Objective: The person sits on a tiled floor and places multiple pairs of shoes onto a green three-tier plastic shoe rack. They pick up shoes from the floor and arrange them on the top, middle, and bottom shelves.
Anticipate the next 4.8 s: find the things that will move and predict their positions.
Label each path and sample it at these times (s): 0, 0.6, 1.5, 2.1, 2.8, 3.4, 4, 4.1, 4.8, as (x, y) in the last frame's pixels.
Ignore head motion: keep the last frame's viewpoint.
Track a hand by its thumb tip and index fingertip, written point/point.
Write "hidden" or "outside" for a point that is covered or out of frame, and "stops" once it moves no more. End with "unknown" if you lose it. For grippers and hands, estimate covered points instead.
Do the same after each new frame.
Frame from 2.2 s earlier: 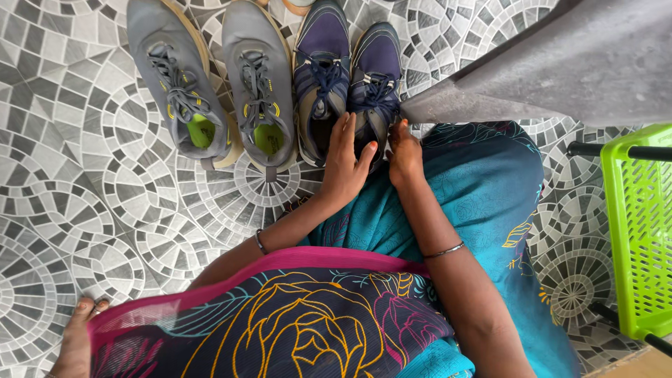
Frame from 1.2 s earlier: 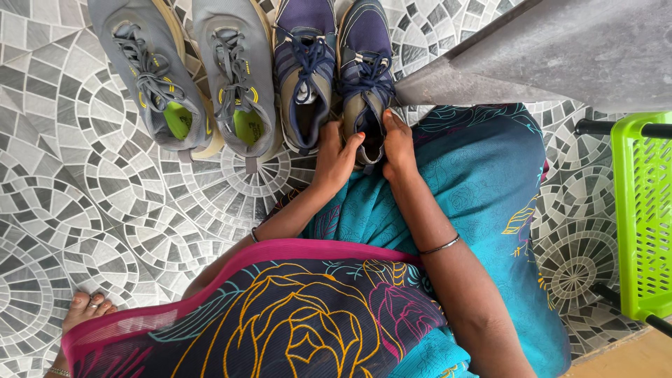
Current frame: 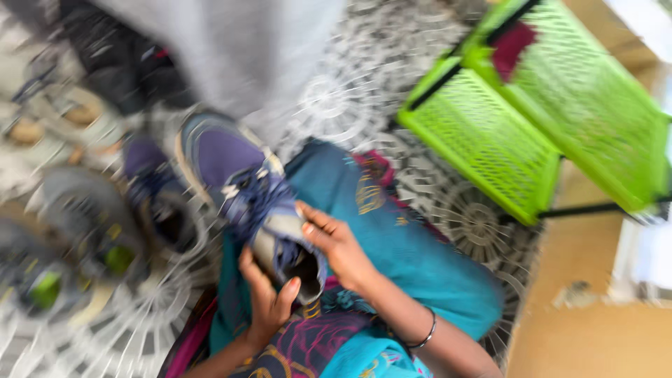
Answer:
navy purple sneaker: (252, 200) (421, 179) (611, 120) (611, 117) (613, 116) (612, 111) (613, 99) stops
left hand: (293, 279)/(253, 240) (437, 234)/(423, 194) (640, 166)/(640, 100) (629, 151)/(630, 104) (636, 145)/(626, 111) (612, 143)/(609, 105) (491, 157)/(482, 133) (446, 166)/(436, 135) (193, 233)/(165, 228)
right hand: (304, 227)/(297, 206) (481, 217)/(468, 198) outside/(666, 126) outside/(647, 125) (666, 137)/(641, 138) (625, 148)/(640, 145) (492, 156)/(484, 136) (448, 163)/(438, 138) (237, 206)/(224, 207)

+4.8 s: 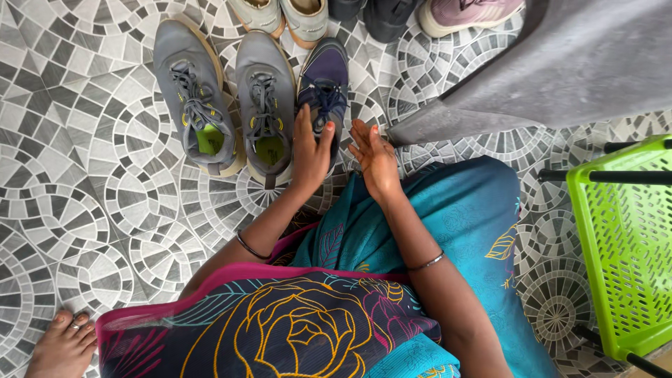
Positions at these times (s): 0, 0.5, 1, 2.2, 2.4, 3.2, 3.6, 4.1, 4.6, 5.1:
navy purple sneaker: (323, 97) (319, 101) (320, 110) (482, 185) (553, 220) outside outside outside outside outside
left hand: (331, 126)/(305, 106) (325, 132)/(297, 117) (319, 158)/(297, 124) (435, 251)/(433, 179) (493, 264)/(508, 203) outside outside outside outside outside
right hand: (376, 129)/(358, 123) (364, 125)/(343, 129) (371, 126)/(346, 132) (518, 249)/(512, 217) (569, 279)/(563, 250) outside outside outside outside outside

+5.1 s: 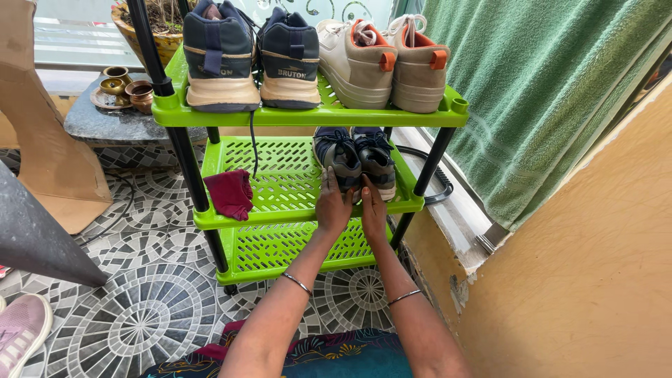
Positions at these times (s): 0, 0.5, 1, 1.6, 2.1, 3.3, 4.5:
navy purple sneaker: (338, 160) (329, 175) stops
left hand: (352, 189)/(327, 165) (353, 215)/(344, 195) (285, 333)/(273, 305) outside outside outside outside
right hand: (366, 188)/(364, 176) (358, 211)/(351, 200) (297, 327)/(275, 311) outside outside outside outside

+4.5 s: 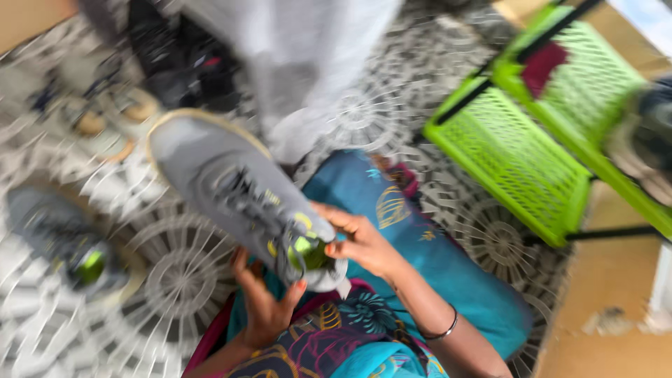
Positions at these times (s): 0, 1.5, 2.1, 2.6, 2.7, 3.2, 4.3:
grey sneaker with green insole: (247, 200) (589, 77) (594, 64) (589, 56) (588, 55) (581, 58) (592, 86)
left hand: (302, 282)/(249, 244) (555, 127)/(568, 59) (564, 104)/(574, 52) (564, 97)/(564, 49) (564, 96)/(562, 49) (558, 93)/(554, 55) (532, 116)/(527, 93)
right hand: (329, 251)/(308, 209) (610, 102)/(586, 101) (610, 76)/(603, 75) (603, 74)/(592, 70) (603, 73)/(589, 69) (590, 81)/(570, 80) (552, 113)/(540, 87)

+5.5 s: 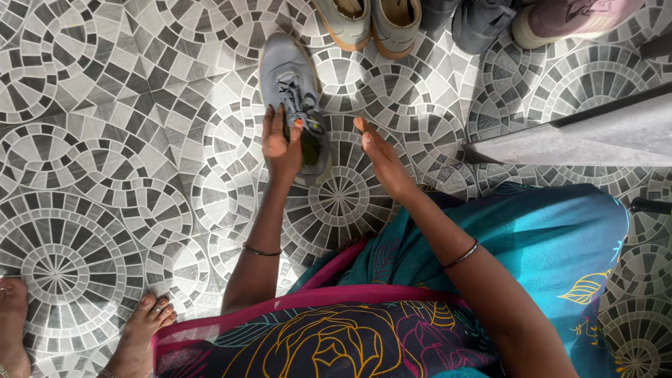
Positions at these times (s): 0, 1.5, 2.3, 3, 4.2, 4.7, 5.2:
grey sneaker with green insole: (295, 105) (508, 192) outside outside outside outside outside
left hand: (297, 123)/(279, 106) (454, 247)/(419, 172) outside outside outside outside outside
right hand: (367, 137)/(361, 120) (504, 210)/(485, 183) outside outside outside outside outside

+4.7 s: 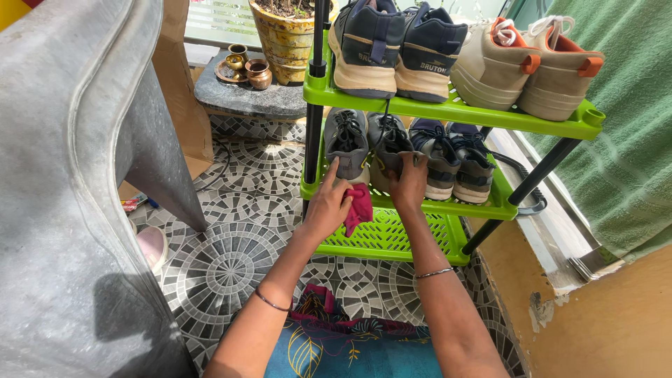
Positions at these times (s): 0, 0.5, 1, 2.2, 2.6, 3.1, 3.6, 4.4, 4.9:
grey sneaker with green insole: (392, 147) (395, 170) stops
maroon cloth: (358, 207) (337, 218) (313, 259) (319, 293) stops
left hand: (352, 196)/(350, 189) (327, 210)/(323, 205) (303, 257)/(297, 247) outside outside outside outside outside outside
right hand: (390, 173)/(400, 151) (344, 225)/(348, 207) (315, 260)/(314, 252) outside outside outside outside outside outside

